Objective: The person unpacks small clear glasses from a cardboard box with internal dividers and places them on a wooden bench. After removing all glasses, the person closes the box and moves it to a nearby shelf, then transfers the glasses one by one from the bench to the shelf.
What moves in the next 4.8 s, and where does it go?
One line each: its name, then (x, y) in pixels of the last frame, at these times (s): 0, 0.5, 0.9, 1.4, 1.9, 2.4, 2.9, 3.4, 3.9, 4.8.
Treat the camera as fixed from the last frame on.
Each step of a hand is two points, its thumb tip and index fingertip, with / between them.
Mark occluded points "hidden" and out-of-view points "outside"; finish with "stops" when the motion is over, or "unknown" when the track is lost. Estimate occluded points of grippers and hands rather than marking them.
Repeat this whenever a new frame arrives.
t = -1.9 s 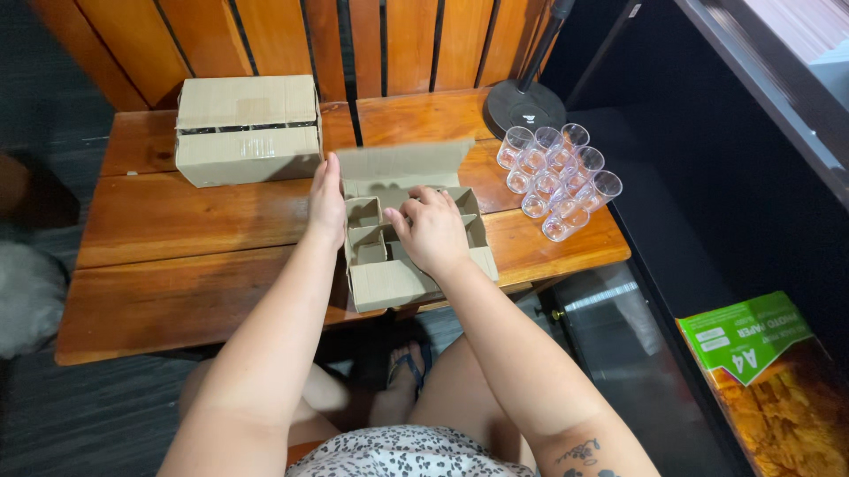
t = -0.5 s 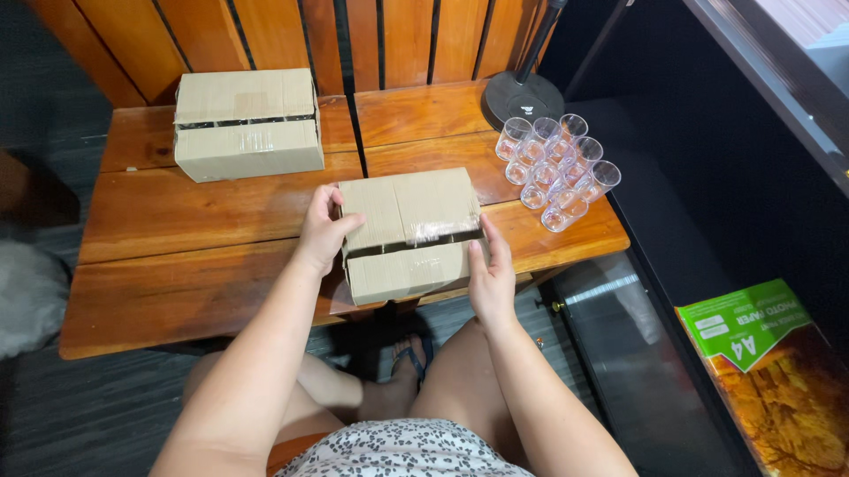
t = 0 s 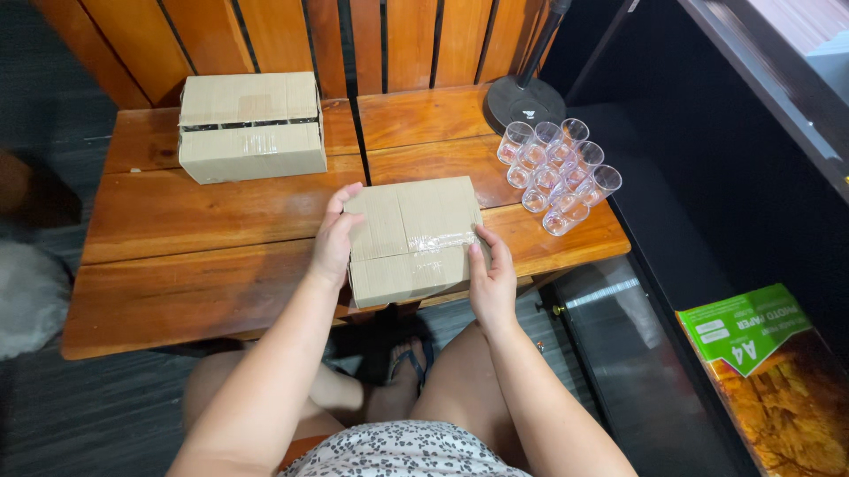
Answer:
cardboard box with dividers: (413, 240) (410, 239) (414, 237) (410, 237) (403, 244) (416, 259) (523, 234) (623, 154) (639, 96) (631, 117)
left hand: (362, 217)/(359, 184) (369, 223)/(352, 201) (369, 241)/(351, 225) (387, 301)/(361, 252) (347, 282)/(324, 248) (358, 302)/(345, 274) (456, 279)/(441, 251) (542, 157)/(530, 144) (581, 74)/(575, 65) (588, 89)/(582, 82)
right hand: (474, 246)/(478, 225) (474, 252)/(481, 250) (407, 347)/(427, 335) (431, 314)/(457, 298) (430, 314)/(448, 294) (444, 338)/(463, 315) (547, 331)/(569, 313) (624, 257)/(654, 236) (599, 168)/(631, 155) (635, 170)/(620, 158)

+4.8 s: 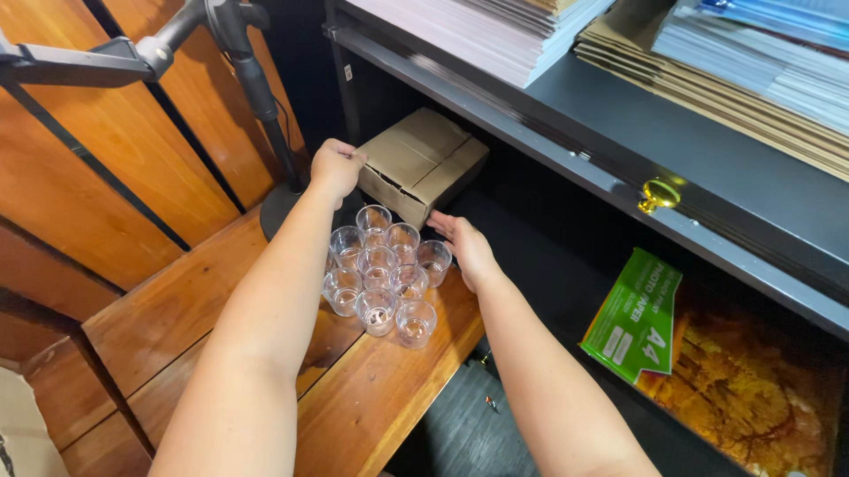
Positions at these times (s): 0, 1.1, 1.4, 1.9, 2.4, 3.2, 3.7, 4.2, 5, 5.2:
cardboard box with dividers: (419, 164) (425, 163) (429, 183) stops
small clear glass: (415, 325) (415, 325) (415, 325) (415, 325) (415, 325) (413, 316) (414, 331) (538, 196) (620, 29) (605, 36)
left hand: (361, 157)/(353, 151) (371, 182)/(360, 156) (373, 204)/(373, 180) (371, 382)/(379, 375) (376, 391)/(379, 383) (407, 351)/(391, 322) (417, 368)/(393, 329) (512, 263)/(501, 192) (604, 80)/(586, 36) (601, 81)/(578, 47)
right hand: (452, 224)/(434, 212) (454, 207)/(432, 211) (490, 230)/(469, 225) (482, 308)/(472, 306) (419, 367)/(428, 339) (410, 341)/(428, 305) (406, 356)/(427, 317) (501, 244)/(545, 197) (595, 67)/(629, 37) (584, 70)/(615, 46)

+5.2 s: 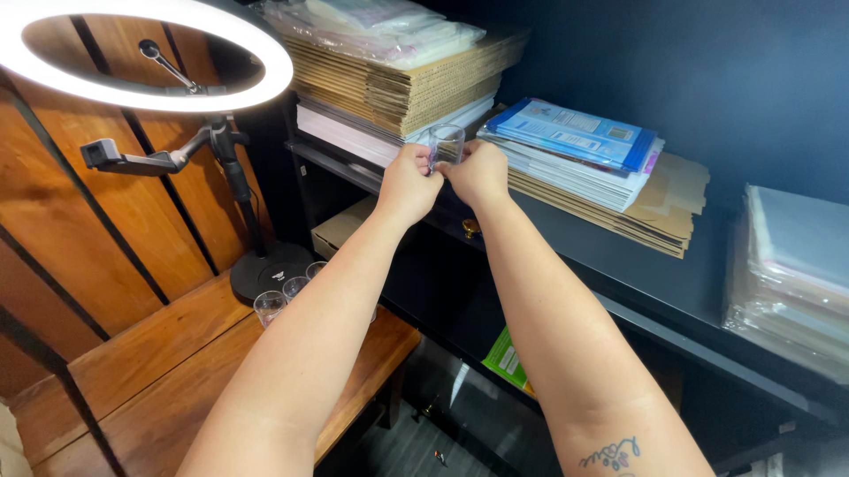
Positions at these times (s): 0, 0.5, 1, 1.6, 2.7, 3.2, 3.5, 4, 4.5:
small clear glass: (305, 333) (305, 333) (305, 333) (305, 333) (319, 339) (320, 351) stops
left hand: (441, 171)/(430, 153) (442, 173)/(432, 149) (429, 197)/(420, 168) (356, 347)/(352, 334) (320, 367)/(303, 345) (325, 370)/(304, 346) stops
right hand: (438, 165)/(458, 152) (444, 162)/(462, 146) (451, 158)/(471, 147) (367, 315)/(374, 304) (324, 373)/(339, 338) (320, 375)/(338, 345) stops

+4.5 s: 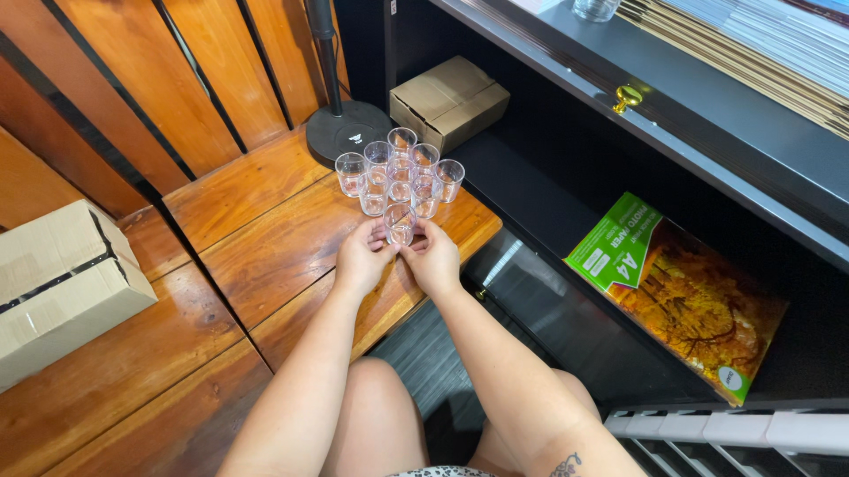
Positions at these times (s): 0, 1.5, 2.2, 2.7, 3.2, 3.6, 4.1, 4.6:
small clear glass: (398, 224) (448, 213) (683, 28) (679, 4) (676, 5) (681, 2) (689, 8) (689, 8)
left hand: (402, 247)/(386, 220) (451, 240)/(427, 210) (674, 67)/(638, 33) (681, 32)/(651, 12) (676, 34)/(648, 14) (666, 41)/(651, 16) (664, 35)/outside (437, 220)/(427, 203)
right hand: (398, 247)/(412, 220) (447, 246)/(463, 207) (654, 76)/(699, 38) (660, 46)/(689, 16) (655, 48)/(686, 16) (661, 47)/(696, 13) (699, 30)/(730, 9) (527, 192)/(534, 174)

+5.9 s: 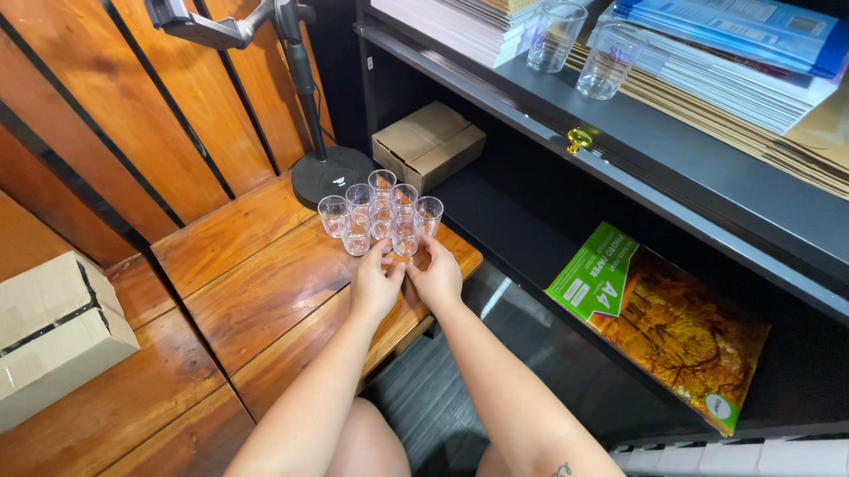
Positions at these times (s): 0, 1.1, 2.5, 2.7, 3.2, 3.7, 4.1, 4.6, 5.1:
small clear glass: (405, 235) (407, 243) (530, 76) (554, 52) (564, 56) (566, 50) (568, 51) (561, 67) (561, 67)
left hand: (403, 265)/(387, 241) (406, 265)/(392, 238) (536, 109)/(508, 71) (560, 85)/(531, 52) (565, 78)/(538, 57) (562, 76)/(536, 59) (569, 77)/(537, 60) (522, 145)/(500, 119) (409, 272)/(407, 262)
right hand: (405, 268)/(421, 237) (407, 266)/(420, 241) (520, 108)/(548, 83) (544, 90)/(567, 69) (561, 89)/(581, 70) (574, 86)/(590, 69) (576, 88)/(589, 72) (587, 80)/(592, 69) (460, 231)/(462, 223)

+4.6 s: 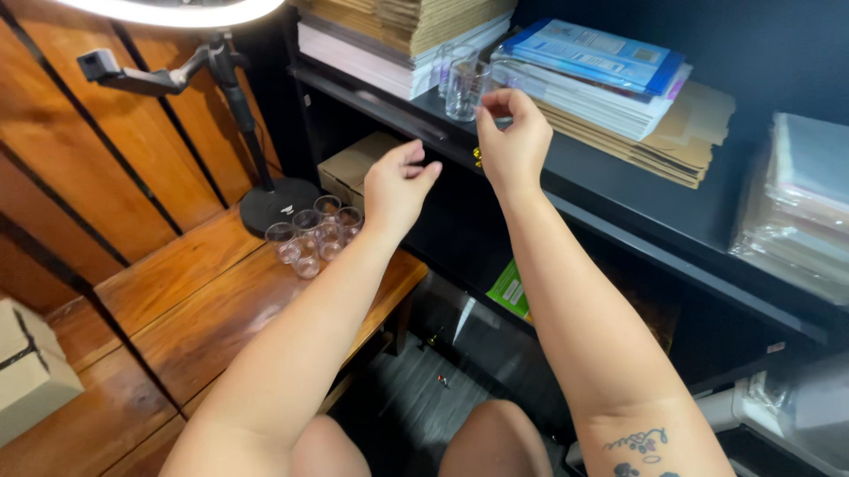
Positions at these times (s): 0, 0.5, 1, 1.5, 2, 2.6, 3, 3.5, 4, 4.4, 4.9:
small clear glass: (305, 257) (305, 257) (305, 257) (305, 257) (304, 258) (303, 267) (303, 268) (302, 269) (322, 261) (461, 160) (560, 112)
left hand: (437, 165)/(419, 144) (357, 289)/(354, 280) (297, 284)/(291, 275) (303, 283)/(286, 266) (306, 287)/(289, 263) (311, 287)/(288, 265) (310, 287)/(291, 265) (311, 289)/(290, 267) (333, 276)/(305, 254) (471, 186)/(439, 158) (558, 141)/(543, 116)
right hand: (482, 108)/(484, 99) (393, 244)/(393, 237) (345, 299)/(346, 292) (317, 285)/(325, 263) (310, 293)/(316, 259) (310, 288)/(315, 261) (307, 285)/(312, 263) (304, 290)/(310, 264) (328, 282)/(331, 253) (460, 188)/(480, 158) (553, 140)/(580, 114)

